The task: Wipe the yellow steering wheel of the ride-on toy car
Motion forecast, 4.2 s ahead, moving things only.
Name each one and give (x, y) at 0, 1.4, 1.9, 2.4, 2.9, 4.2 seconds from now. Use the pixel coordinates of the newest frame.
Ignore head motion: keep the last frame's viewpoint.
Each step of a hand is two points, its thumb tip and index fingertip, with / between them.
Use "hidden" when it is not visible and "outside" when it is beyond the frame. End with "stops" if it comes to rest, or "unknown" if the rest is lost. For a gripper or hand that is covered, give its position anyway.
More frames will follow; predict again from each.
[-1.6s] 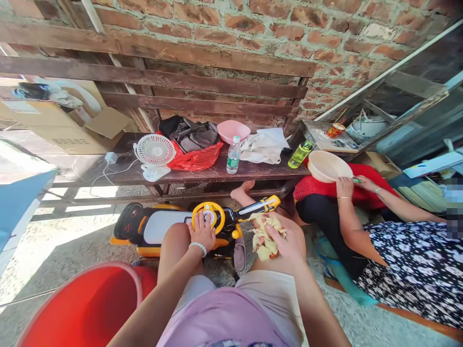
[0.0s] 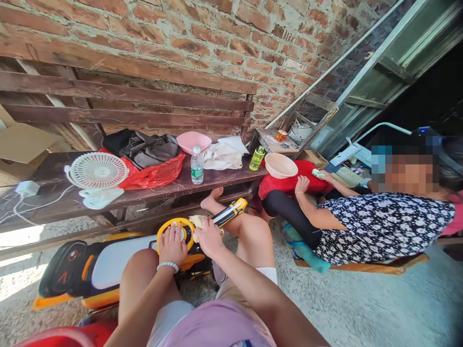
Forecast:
pale yellow cloth: (198, 224) (216, 217) (233, 211) (227, 216) (235, 211) (232, 213)
right hand: (196, 233)/(195, 232) (208, 223)/(205, 221) (234, 204)/(231, 202) (227, 208)/(225, 202) (228, 211)/(232, 203) (225, 220)/(232, 206)

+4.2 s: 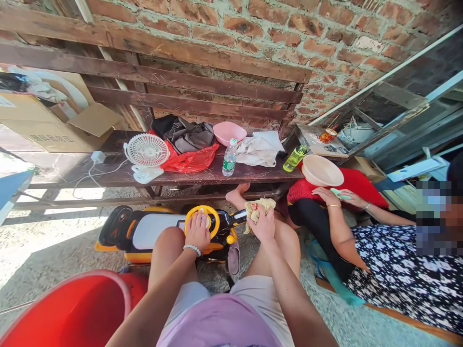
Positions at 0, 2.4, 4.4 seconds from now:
pale yellow cloth: (258, 212) (247, 217) (250, 225)
right hand: (250, 218)/(258, 205) (242, 211)/(245, 209) (254, 222)/(253, 214)

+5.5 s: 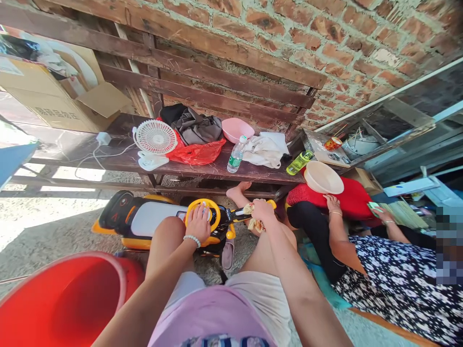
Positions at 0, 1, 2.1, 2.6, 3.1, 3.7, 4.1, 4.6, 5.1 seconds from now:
pale yellow cloth: (254, 218) (267, 203) (266, 209) (258, 218) (262, 204) (265, 213) (263, 213) (267, 208) (266, 208)
right hand: (253, 213)/(252, 209) (267, 203)/(270, 192) (272, 203)/(274, 207) (258, 213)/(261, 214) (263, 199)/(265, 200) (268, 206)/(271, 205) (266, 209)/(268, 205) (268, 203)/(271, 201) (268, 204)/(274, 205)

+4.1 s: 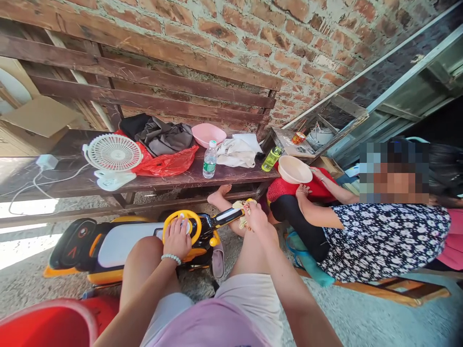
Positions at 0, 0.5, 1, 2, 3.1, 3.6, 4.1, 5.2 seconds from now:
pale yellow cloth: (245, 214) (248, 208) (247, 209) (232, 225) (216, 202) (213, 226) (186, 255) (181, 219)
left hand: (187, 235)/(187, 220) (188, 235)/(187, 220) (188, 235)/(187, 219) (188, 236)/(187, 220) (187, 236)/(188, 220) (187, 234)/(183, 219) (182, 246)/(194, 239) (169, 246)/(170, 239)
right hand: (246, 209)/(248, 205) (248, 203)/(251, 201) (248, 204)/(254, 204) (229, 211)/(232, 212) (216, 202)/(214, 199) (215, 217)/(216, 213) (186, 269)/(190, 246) (186, 223)/(184, 216)

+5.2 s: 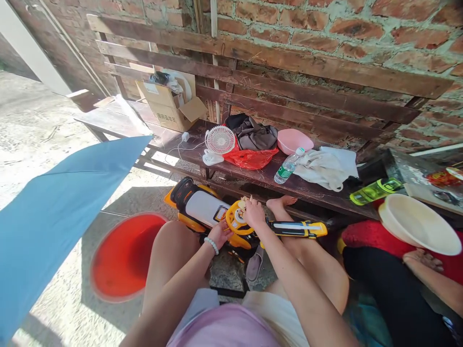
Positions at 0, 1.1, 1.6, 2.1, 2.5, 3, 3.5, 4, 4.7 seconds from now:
pale yellow cloth: (243, 206) (234, 234) (240, 205) (232, 228) (227, 213) (243, 214) (239, 222) (245, 223) (226, 230)
left hand: (228, 222)/(230, 218) (221, 217)/(228, 217) (230, 220)/(229, 216) (224, 218)/(230, 216) (218, 217)/(227, 216) (226, 219)/(231, 218) (232, 224)/(233, 220) (233, 222)/(233, 220) (220, 215)/(231, 216)
right hand: (246, 212)/(246, 205) (239, 241)/(233, 232) (243, 211)/(242, 203) (235, 231)/(237, 222) (230, 217)/(226, 213) (250, 220)/(243, 213) (241, 223)/(237, 218) (246, 226)/(246, 221) (232, 233)/(226, 225)

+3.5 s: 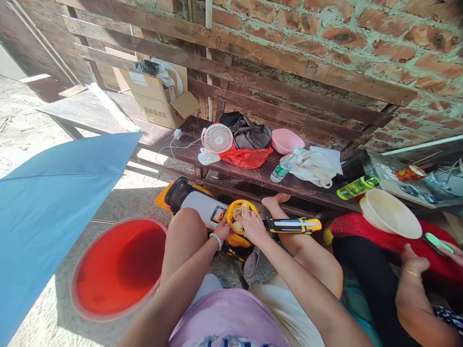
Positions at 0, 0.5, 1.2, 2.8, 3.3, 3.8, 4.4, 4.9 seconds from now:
pale yellow cloth: (240, 221) (246, 221) (227, 230) (230, 228) (246, 229) (232, 228) (246, 229) (231, 231)
left hand: (232, 223)/(233, 219) (233, 222)/(233, 219) (219, 215)/(230, 216) (229, 214)/(231, 216) (229, 216)/(230, 216) unknown
right hand: (242, 222)/(237, 218) (247, 224)/(246, 219) (233, 232)/(227, 225) (232, 233)/(230, 222) (249, 234)/(249, 225) (234, 234)/(234, 223) (249, 238)/(246, 231) (236, 237)/(236, 228)

